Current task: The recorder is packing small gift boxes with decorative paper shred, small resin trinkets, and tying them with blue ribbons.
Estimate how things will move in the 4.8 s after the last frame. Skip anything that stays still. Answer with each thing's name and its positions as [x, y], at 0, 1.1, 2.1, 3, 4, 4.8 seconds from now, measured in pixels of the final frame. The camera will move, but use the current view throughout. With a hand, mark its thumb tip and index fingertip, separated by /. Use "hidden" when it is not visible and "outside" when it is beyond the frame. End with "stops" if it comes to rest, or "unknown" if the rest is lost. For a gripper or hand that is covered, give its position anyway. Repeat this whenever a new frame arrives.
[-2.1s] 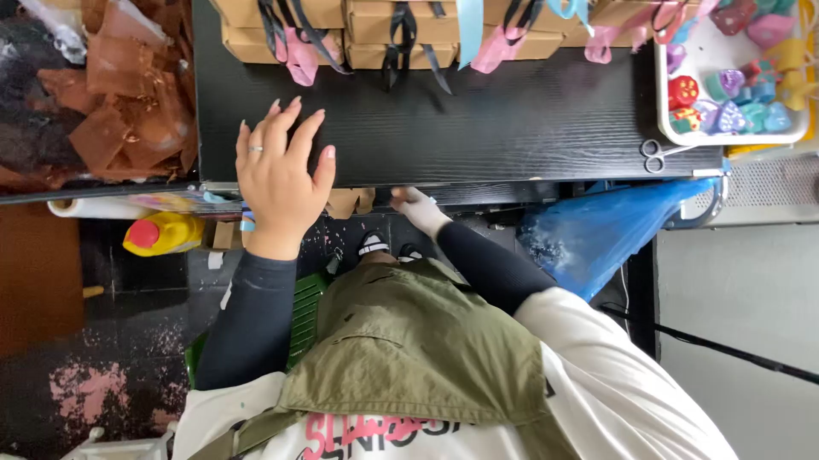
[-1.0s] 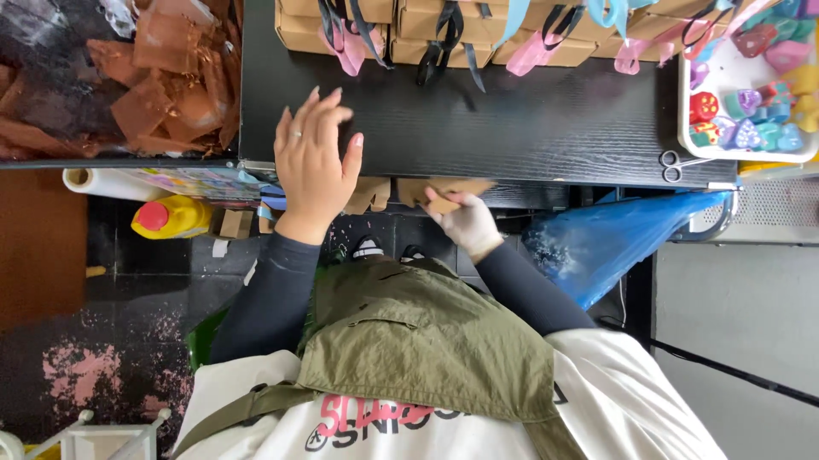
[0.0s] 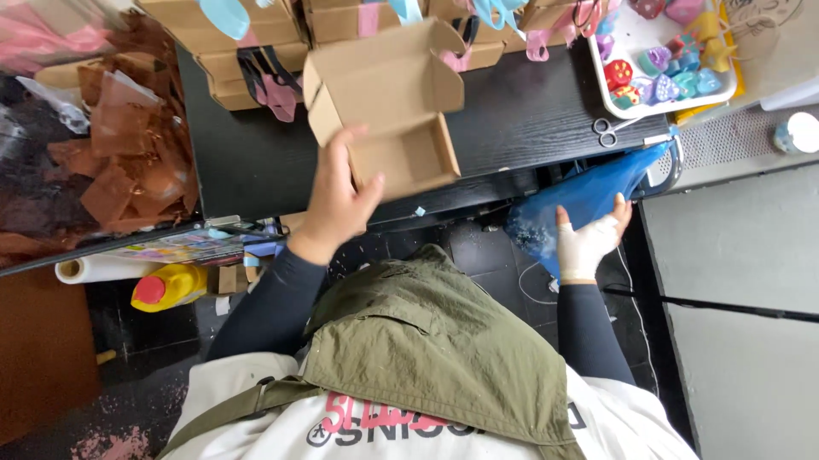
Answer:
small cardboard box with hinged lid: [386, 112] [458, 140] stops
clump of black and white paper shred: hidden [500, 231] [499, 227] [567, 204] [577, 210] [466, 219]
blue plastic bag: [576, 204] [569, 209] [569, 206] [570, 207] [560, 209] [617, 231]
left hand: [379, 177]/[358, 129] [476, 231]/[481, 213] [494, 247]/[492, 206] [495, 232]/[486, 230] [481, 231]/[490, 221] [447, 175]/[499, 172]
right hand: [541, 215]/[550, 205] [504, 236]/[506, 231] [499, 237]/[496, 221] [595, 195]/[580, 185] [597, 182]/[584, 190] [443, 271]/[443, 218]

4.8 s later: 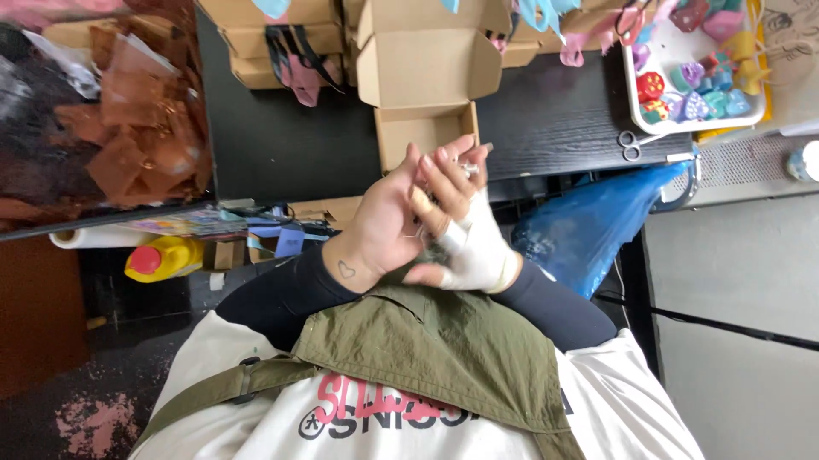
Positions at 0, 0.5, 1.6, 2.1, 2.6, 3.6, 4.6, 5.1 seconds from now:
clump of black and white paper shred: [438, 194] [416, 189] [406, 147] stops
teal tree-shaped trinket: hidden hidden hidden hidden hidden hidden [697, 25] [493, 158]
left hand: [420, 143]/[480, 145] [410, 156]/[437, 160] [408, 200]/[386, 167] [394, 209]/[370, 176] [399, 205]/[375, 178] [392, 197]/[387, 176] [387, 199]/[379, 172] [392, 203]/[383, 167]
right hand: [406, 251]/[409, 190] [431, 169]/[424, 151] [419, 217]/[424, 155] [437, 226]/[425, 145] [430, 229]/[411, 148] [612, 111]/[621, 107] [672, 42]/outside [486, 173]/[480, 145]

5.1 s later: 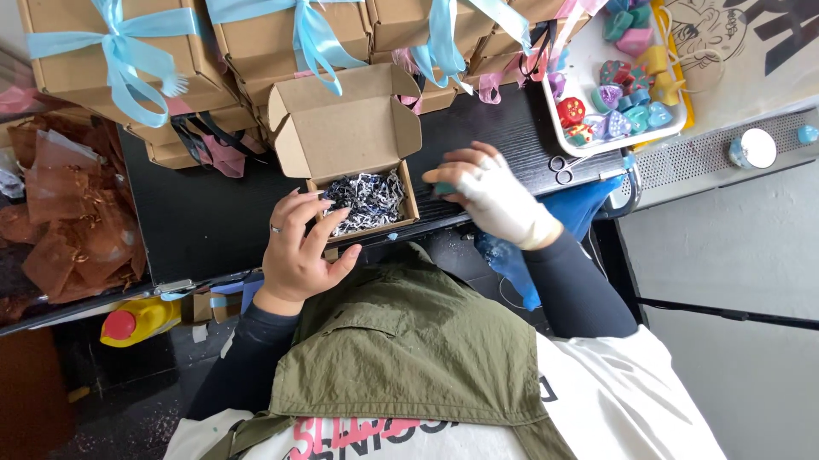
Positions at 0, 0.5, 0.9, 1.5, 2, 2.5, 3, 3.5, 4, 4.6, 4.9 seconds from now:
teal tree-shaped trinket: [443, 188] [428, 175] stops
red and teal heart-shaped trinket: [614, 73] [614, 73] [608, 71] [549, 127] [422, 214] [406, 232] [406, 225] [410, 219] [413, 220] [423, 228] [416, 227]
left hand: [360, 243]/[344, 211] [357, 244]/[341, 213] [357, 245]/[344, 214] [350, 226]/[333, 202] [439, 243]/[429, 177] [412, 250]/[391, 188] [431, 245]/[410, 201] [434, 242]/[412, 198] [425, 245]/[413, 198] [431, 244]/[423, 206] [431, 239]/[420, 209]
right hand: [445, 199]/[433, 175] [619, 61]/[631, 35] [611, 76]/[616, 43] [567, 121]/[576, 99] [445, 213]/[455, 158] [423, 259]/[466, 240] [427, 244]/[455, 230] [429, 236]/[461, 232] [601, 72]/[625, 85] [533, 147]/[541, 137] [423, 244]/[452, 246]

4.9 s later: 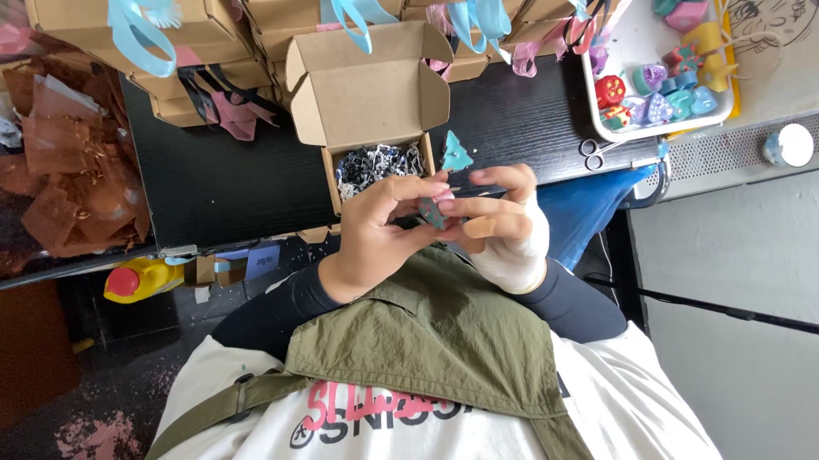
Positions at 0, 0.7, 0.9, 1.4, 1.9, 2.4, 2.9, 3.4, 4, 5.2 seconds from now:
left hand: [447, 223]/[439, 189] [450, 231]/[437, 191] [452, 229]/[439, 184] [451, 231]/[438, 188] [449, 237]/[442, 193] [445, 227]/[441, 187] [449, 237]/[441, 192] [449, 228]/[445, 185] [448, 230]/[439, 183] [449, 249]/[442, 194]
right hand: [438, 228]/[471, 233] [443, 229]/[473, 240] [444, 235]/[486, 247] [600, 125]/[634, 138] [659, 27]/[676, 12] [564, 146]/[552, 146] [456, 235]/[458, 251] [633, 80]/[660, 107] [658, 32]/[695, 12] [464, 258]/[507, 255]

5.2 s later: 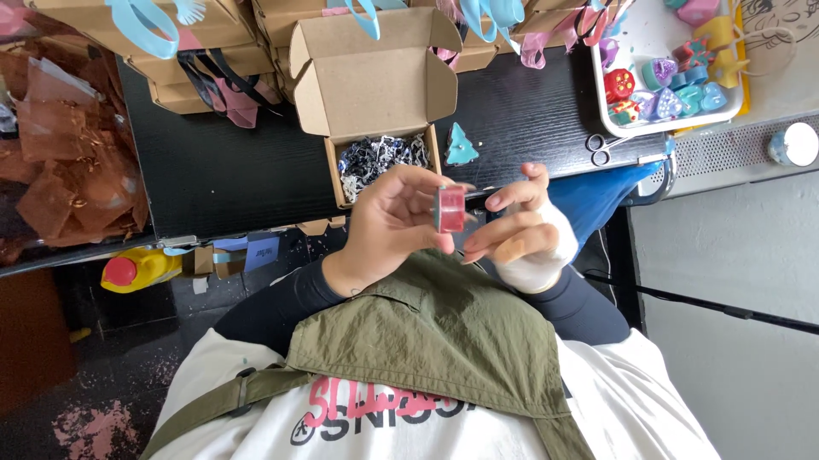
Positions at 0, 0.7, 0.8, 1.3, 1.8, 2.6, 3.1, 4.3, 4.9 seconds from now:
red and teal heart-shaped trinket: [450, 210] [420, 184] [423, 186] [362, 186] [268, 166] stops
left hand: [452, 245]/[447, 190] [417, 201]/[380, 137] [421, 204]/[383, 138] [387, 215]/[333, 143] [292, 178]/[246, 141] [46, 113]/[43, 102] [83, 94]/[84, 102] [15, 159]/[1, 148] [45, 165]/[43, 143]
right hand: [468, 255]/[511, 253] [691, 23]/outside [689, 26]/[717, 0] [529, 128]/[567, 107] [501, 120]/[510, 101] [510, 122]/[510, 117] [507, 121]/[508, 115] [528, 114]/[530, 108] [527, 115]/[527, 109]

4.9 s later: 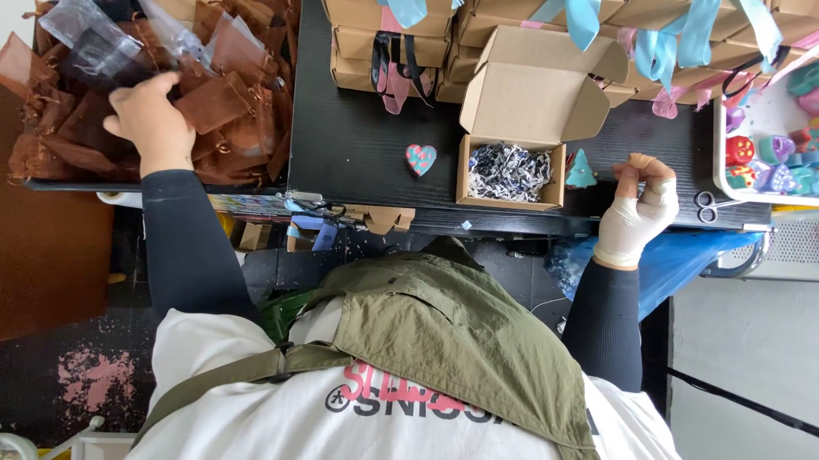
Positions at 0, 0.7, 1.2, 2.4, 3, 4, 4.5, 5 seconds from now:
teal tree-shaped trinket: [580, 171] [580, 171] [580, 171] [580, 171] [580, 171] [580, 171] [561, 172] [586, 223]
black organza pouch: hidden [108, 53] [100, 50] [494, 260] [494, 263] [481, 229] [475, 229] [482, 230]
left hand: [166, 104]/[173, 84] [127, 72]/[95, 27] [137, 51]/[140, 50] [447, 228]/[455, 230] [494, 243]/[475, 223] [498, 261]/[495, 221] [494, 253]/[481, 222] [509, 241]/[504, 215]
right hand: [630, 167]/[633, 161] [632, 165]/[636, 159] [631, 161]/[635, 157] [511, 229]/[518, 219] [505, 249]/[519, 240] [559, 202]/[596, 151] [548, 195]/[559, 155] [547, 254]/[618, 204]

